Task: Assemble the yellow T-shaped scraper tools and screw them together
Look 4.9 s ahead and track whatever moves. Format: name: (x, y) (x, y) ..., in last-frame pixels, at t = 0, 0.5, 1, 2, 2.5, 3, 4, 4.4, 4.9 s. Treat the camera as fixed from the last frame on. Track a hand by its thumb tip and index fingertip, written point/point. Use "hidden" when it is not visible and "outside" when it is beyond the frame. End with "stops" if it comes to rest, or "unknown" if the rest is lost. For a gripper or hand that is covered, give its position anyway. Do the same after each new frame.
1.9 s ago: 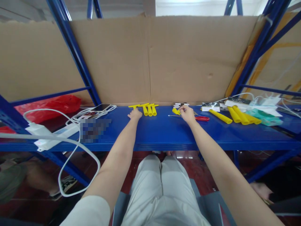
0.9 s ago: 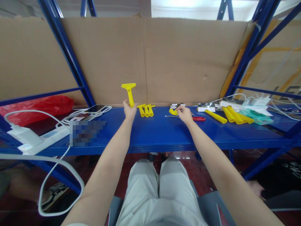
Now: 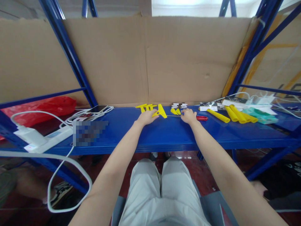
yellow T-shaped scraper handle: (155, 114) (153, 119) (152, 121) (152, 121) (153, 120) (156, 116) (152, 119) stops
metal scraper blade: hidden hidden (191, 112) (191, 112) (189, 103) (168, 107) (166, 114) stops
left hand: (158, 116)/(157, 111) (159, 118)/(156, 117) (161, 119)/(160, 120) (161, 119)/(160, 120) (161, 118)/(160, 118) (164, 113)/(162, 113) (161, 117)/(160, 115) stops
right hand: (181, 115)/(180, 114) (185, 114)/(183, 112) (190, 109)/(192, 108) (189, 111)/(194, 110) (193, 105)/(193, 105) (174, 108)/(177, 109) (167, 116)/(170, 118) stops

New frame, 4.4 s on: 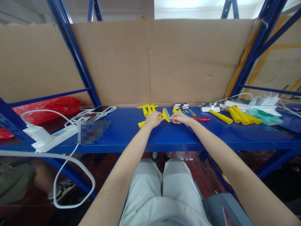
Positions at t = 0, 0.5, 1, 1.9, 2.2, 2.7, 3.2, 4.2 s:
metal scraper blade: (168, 114) (168, 114) (169, 115) (170, 115) (170, 115) (172, 116) (175, 118) (172, 119)
left hand: (164, 118)/(163, 115) (164, 118)/(163, 115) (165, 118)/(164, 115) (165, 118)/(164, 116) (166, 120)/(168, 113) (166, 119)/(171, 115) (168, 121)/(173, 117) (166, 122)/(171, 118)
right hand: (168, 118)/(171, 120) (169, 119)/(171, 119) (167, 117)/(173, 119) (167, 119)/(174, 118) (167, 118)/(173, 118) (171, 113)/(172, 114) (171, 114)/(173, 115) (174, 112)/(174, 113)

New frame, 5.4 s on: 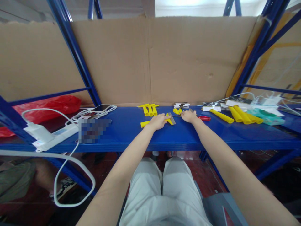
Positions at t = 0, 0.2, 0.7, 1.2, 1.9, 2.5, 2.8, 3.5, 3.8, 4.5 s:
small yellow clamp plate: (180, 111) (180, 111) (180, 111) (182, 111) (182, 111) (181, 112) (181, 110) (177, 104) (181, 114) (181, 120)
right hand: (182, 114)/(180, 116) (182, 114)/(182, 116) (183, 115)/(182, 116) (186, 115)/(183, 115) (182, 114)/(182, 111) (183, 113)/(182, 111) (184, 113)/(183, 110) (181, 102)/(178, 98) (180, 104)/(177, 101) (176, 119)/(181, 120)

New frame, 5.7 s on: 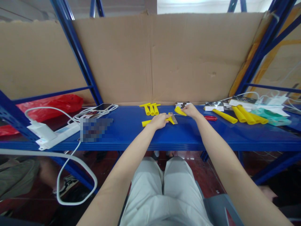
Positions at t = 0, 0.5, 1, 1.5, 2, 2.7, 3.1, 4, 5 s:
small yellow clamp plate: (181, 112) (176, 112) (173, 115) (172, 116) (172, 116) (173, 117) (174, 116) (174, 118) (174, 115)
right hand: (182, 110)/(181, 113) (174, 111)/(179, 113) (170, 114)/(177, 115) (170, 115)/(176, 115) (170, 116)/(175, 116) (169, 116)/(176, 114) (171, 111)/(175, 111) (171, 113)/(173, 113) (184, 108)/(183, 110)

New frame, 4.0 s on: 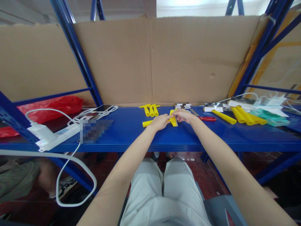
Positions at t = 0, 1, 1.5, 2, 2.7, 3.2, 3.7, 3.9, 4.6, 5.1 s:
small yellow clamp plate: (174, 119) (174, 116) (173, 117) (174, 118) (173, 117) (169, 117) (168, 116) (168, 116) (166, 115) (168, 117)
left hand: (169, 121)/(173, 116) (169, 119)/(173, 114) (169, 120)/(172, 114) (169, 120)/(173, 115) (169, 120)/(172, 115) (166, 120)/(169, 115) (165, 119)/(168, 114) (165, 119)/(169, 114) (163, 117)/(164, 112) (165, 119)/(167, 115)
right hand: (170, 114)/(173, 114) (184, 109)/(182, 111) (190, 114)/(187, 113) (188, 114)/(185, 113) (187, 112)/(186, 113) (171, 117)/(171, 118) (169, 118)/(169, 119) (169, 118)/(170, 119) (186, 116)/(184, 116) (192, 118)/(190, 118)

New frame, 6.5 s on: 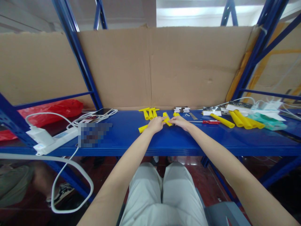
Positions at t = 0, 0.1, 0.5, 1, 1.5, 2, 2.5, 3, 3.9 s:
yellow T-shaped scraper handle: (155, 124) (155, 124) (158, 123) (160, 125) (161, 125) (160, 125) (159, 119) (161, 126) (161, 126)
small yellow clamp plate: (167, 119) (167, 119) (170, 118) (173, 120) (173, 121) (173, 120) (163, 105) (168, 115) (168, 116)
left hand: (164, 122)/(167, 117) (164, 122)/(166, 117) (163, 125)/(170, 118) (164, 125)/(173, 121) (163, 127)/(174, 122) (163, 126)/(175, 121) (163, 115)/(161, 102) (167, 123)/(167, 110) (167, 122)/(166, 111)
right hand: (168, 122)/(169, 124) (168, 122)/(169, 123) (171, 120)/(172, 121) (172, 122)/(175, 122) (173, 122)/(175, 123) (173, 122)/(177, 122) (187, 113)/(186, 114) (186, 117)/(185, 115) (190, 119)/(188, 117)

